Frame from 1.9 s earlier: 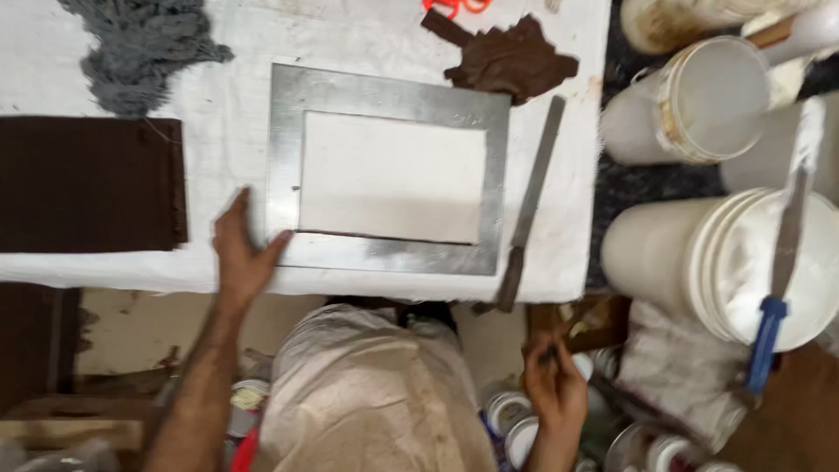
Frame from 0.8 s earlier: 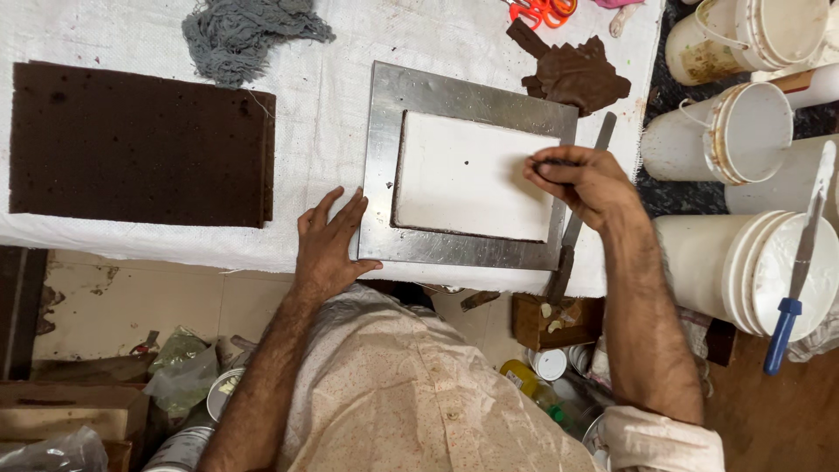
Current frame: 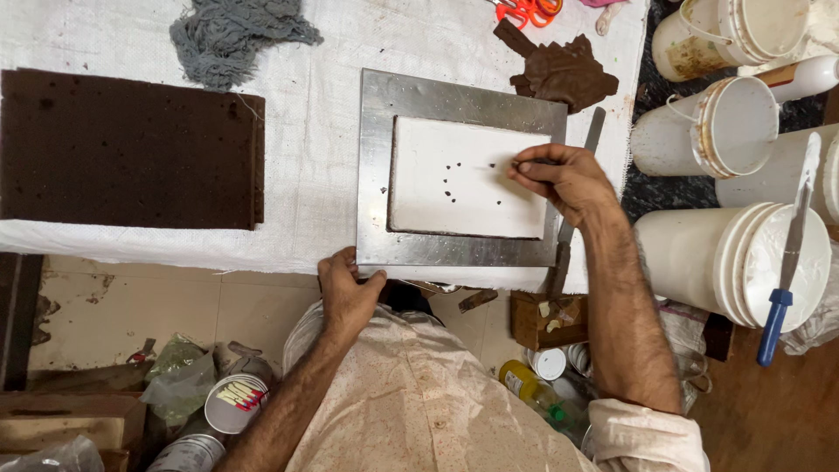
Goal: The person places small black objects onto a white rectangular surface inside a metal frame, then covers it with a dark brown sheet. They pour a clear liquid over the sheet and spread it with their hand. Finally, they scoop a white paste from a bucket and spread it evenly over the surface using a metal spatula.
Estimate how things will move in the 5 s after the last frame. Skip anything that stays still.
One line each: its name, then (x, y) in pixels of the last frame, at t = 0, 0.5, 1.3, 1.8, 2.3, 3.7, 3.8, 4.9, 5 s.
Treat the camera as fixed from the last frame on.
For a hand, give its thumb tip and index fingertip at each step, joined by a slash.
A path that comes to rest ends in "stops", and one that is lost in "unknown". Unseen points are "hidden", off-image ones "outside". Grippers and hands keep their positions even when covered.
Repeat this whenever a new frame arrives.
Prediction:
handful of dark chocolate chips: (524, 167) (522, 201) (528, 194) (462, 189) (485, 168) (547, 160) (558, 170) (573, 175) (573, 181)
left hand: (384, 278)/(353, 255) (391, 274)/(371, 263) (353, 265)/(321, 249) (424, 245)/(371, 165) (422, 238)/(376, 167) (421, 247)/(379, 168) stops
right hand: (525, 168)/(520, 158) (520, 200)/(516, 192) (529, 196)/(523, 184) (457, 192)/(452, 186) (481, 167)/(475, 163) (547, 152)/(543, 150) (562, 163)/(556, 160) (574, 171)/(570, 166) (577, 176)/(571, 172)

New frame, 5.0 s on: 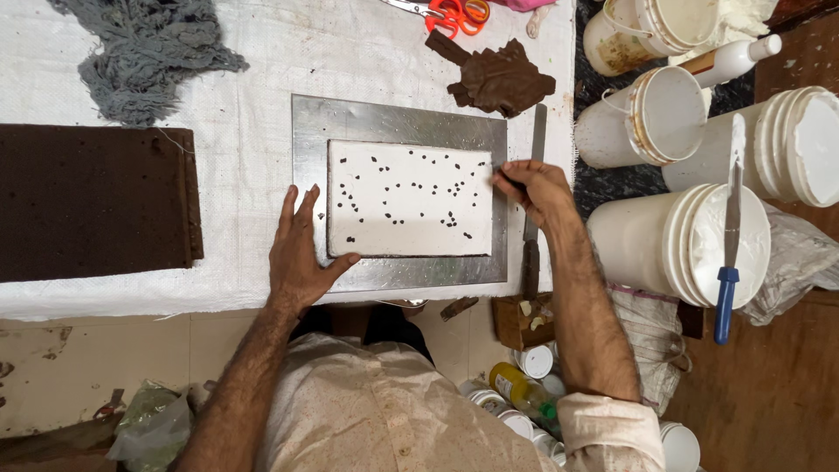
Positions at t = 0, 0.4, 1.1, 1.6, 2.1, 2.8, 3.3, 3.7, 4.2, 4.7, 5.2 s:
handful of dark chocolate chips: (505, 177) (495, 225) (430, 200) (425, 165) (388, 150) (387, 199) (407, 224) (447, 233) (429, 211) (453, 231) (484, 243)
left hand: (360, 260)/(308, 191) (358, 258)/(306, 190) (357, 258)/(303, 192) (351, 254)/(299, 194) (350, 255)/(298, 197) (355, 277)/(306, 197) stops
right hand: (508, 171)/(502, 169) (496, 220)/(491, 216) (429, 204)/(426, 197) (418, 166)/(412, 161) (383, 152)/(378, 145) (377, 204)/(371, 199) (397, 234)/(392, 231) (438, 239)/(432, 234) (422, 220)/(418, 215) (453, 239)/(444, 231) (484, 246)/(480, 239)

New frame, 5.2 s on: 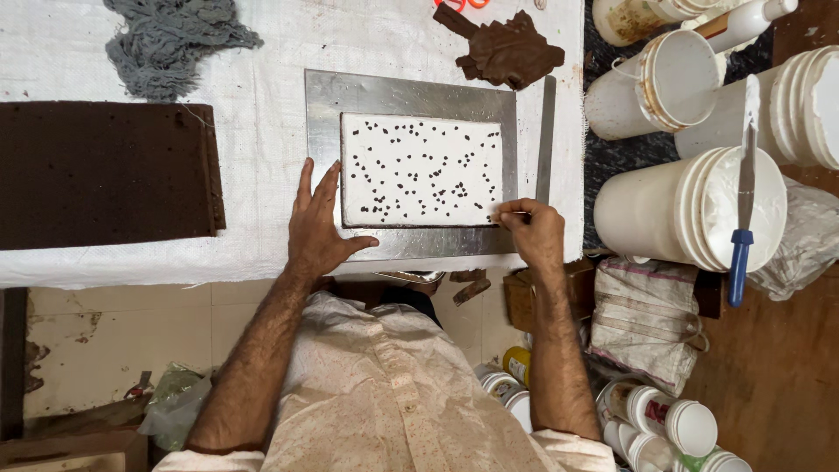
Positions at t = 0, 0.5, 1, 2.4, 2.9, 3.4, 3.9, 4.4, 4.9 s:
handful of dark chocolate chips: (503, 214) (504, 179) (426, 193) stops
right hand: (503, 213)/(499, 206) (501, 177)/(497, 168) (521, 147)/(508, 137) (681, 273)/(690, 264) (683, 256)/(699, 250) (640, 246)/(637, 242) (592, 210)/(588, 207) (605, 223)/(600, 221) (621, 258)/(617, 255)

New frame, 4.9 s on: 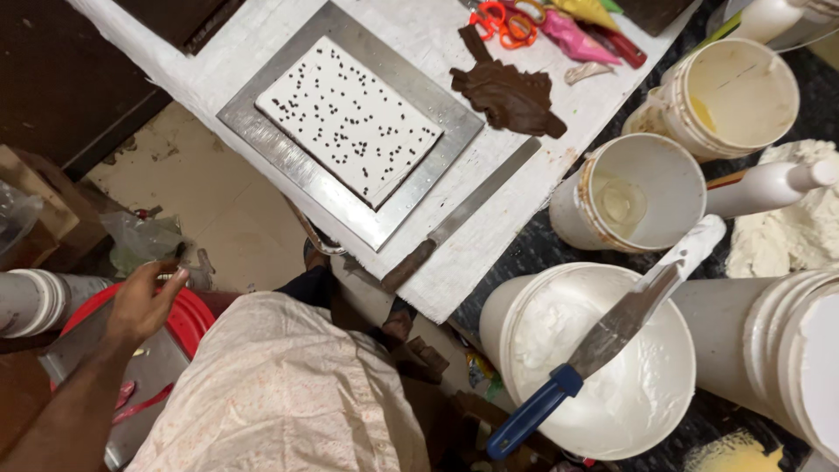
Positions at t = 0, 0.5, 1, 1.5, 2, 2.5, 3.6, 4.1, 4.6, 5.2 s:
rectangular metal tray: (350, 125) (350, 125) (338, 96) (348, 87) stops
white cream-covered cake layer: (349, 122) (349, 122) (337, 94) (341, 88) stops
handful of dark chocolate chips: (349, 122) (349, 122) (349, 122) (375, 153) (387, 95) (345, 74) (332, 107) (338, 121) (332, 68) (332, 68)
left hand: (183, 275)/(173, 264) (193, 164)/(190, 144) (237, 114)/(254, 76) (234, 126)/(253, 71) (231, 127)/(248, 70) (234, 133)/(249, 74) (237, 132)/(254, 76) (237, 135)/(255, 79) (228, 132)/(249, 76) (183, 94)/(211, 60)
right hand: (545, 420)/(544, 415) (522, 421)/(523, 417) (365, 251)/(372, 243) (372, 147)/(378, 144) (374, 88)/(378, 87) (332, 65)/(335, 57) (312, 92)/(316, 90) (324, 107)/(324, 101) (305, 79)/(317, 66) (291, 74)/(293, 79)

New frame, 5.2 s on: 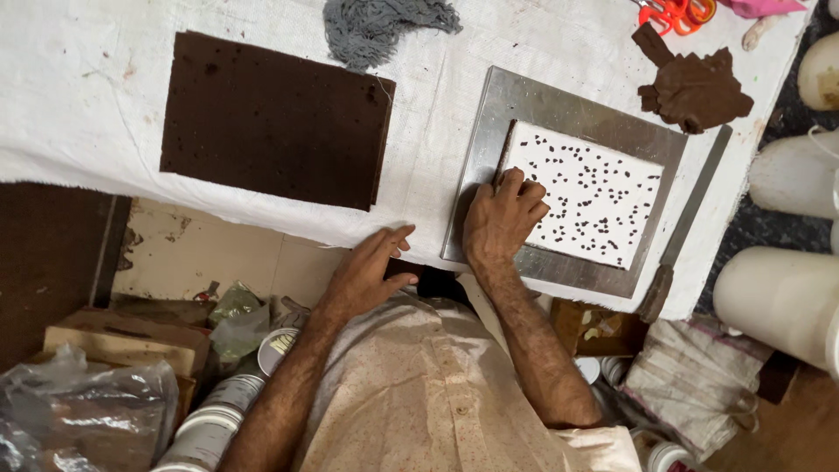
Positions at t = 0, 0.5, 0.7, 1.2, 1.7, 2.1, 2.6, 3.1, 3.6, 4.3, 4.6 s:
dark brown sponge sheet: (277, 122) (277, 122) (277, 122) (296, 132) (292, 129) (280, 218) (581, 241) (627, 203) (618, 195) (597, 192) (595, 195)
left hand: (417, 282)/(413, 226) (374, 219)/(365, 206) (307, 149)/(284, 126) (257, 117)/(177, 81) (234, 123)/(220, 98) (206, 212)/(200, 173) (528, 237)/(509, 190) (561, 202)/(538, 177) (555, 198)/(533, 174) (518, 214)/(510, 159) (519, 197)/(516, 135)
right hand: (490, 193)/(492, 196) (653, 205)/(669, 197) (606, 190)/(623, 188) (383, 185)/(408, 152) (339, 146)/(346, 139) (378, 229)/(374, 201) (626, 275)/(635, 250) (676, 235)/(687, 207) (664, 225)/(677, 199) (664, 227)/(686, 208) (586, 198)/(593, 163)

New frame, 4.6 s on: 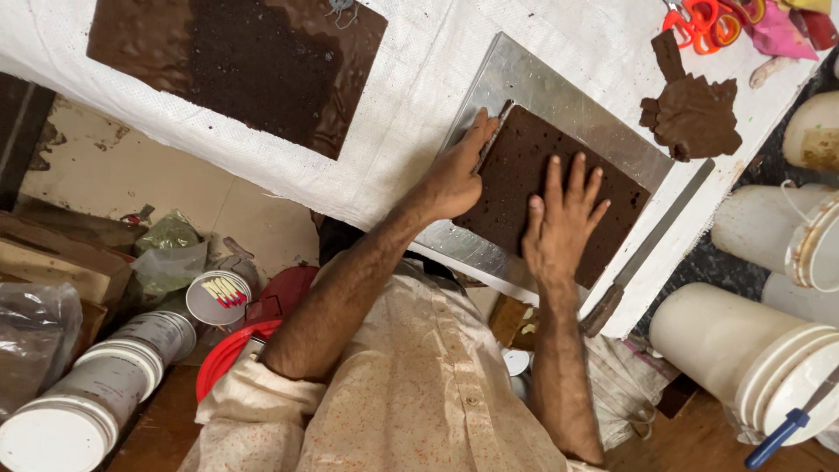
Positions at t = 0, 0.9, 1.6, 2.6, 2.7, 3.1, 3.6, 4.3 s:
dark brown sponge sheet: (552, 197) (535, 201) stops
left hand: (469, 180)/(480, 110) (507, 275)/(563, 223) (550, 281)/(583, 225) (602, 213)/(613, 174) (599, 220)/(610, 176) (591, 243)/(602, 192) (593, 244)/(604, 198) (608, 252)/(620, 212)
right hand: (537, 196)/(555, 160) (639, 305)/(646, 285) (581, 293)/(597, 280) (570, 285)/(592, 269) (570, 284)/(593, 269) (570, 283)/(592, 267) (578, 270)/(596, 251) (592, 307)/(600, 276)

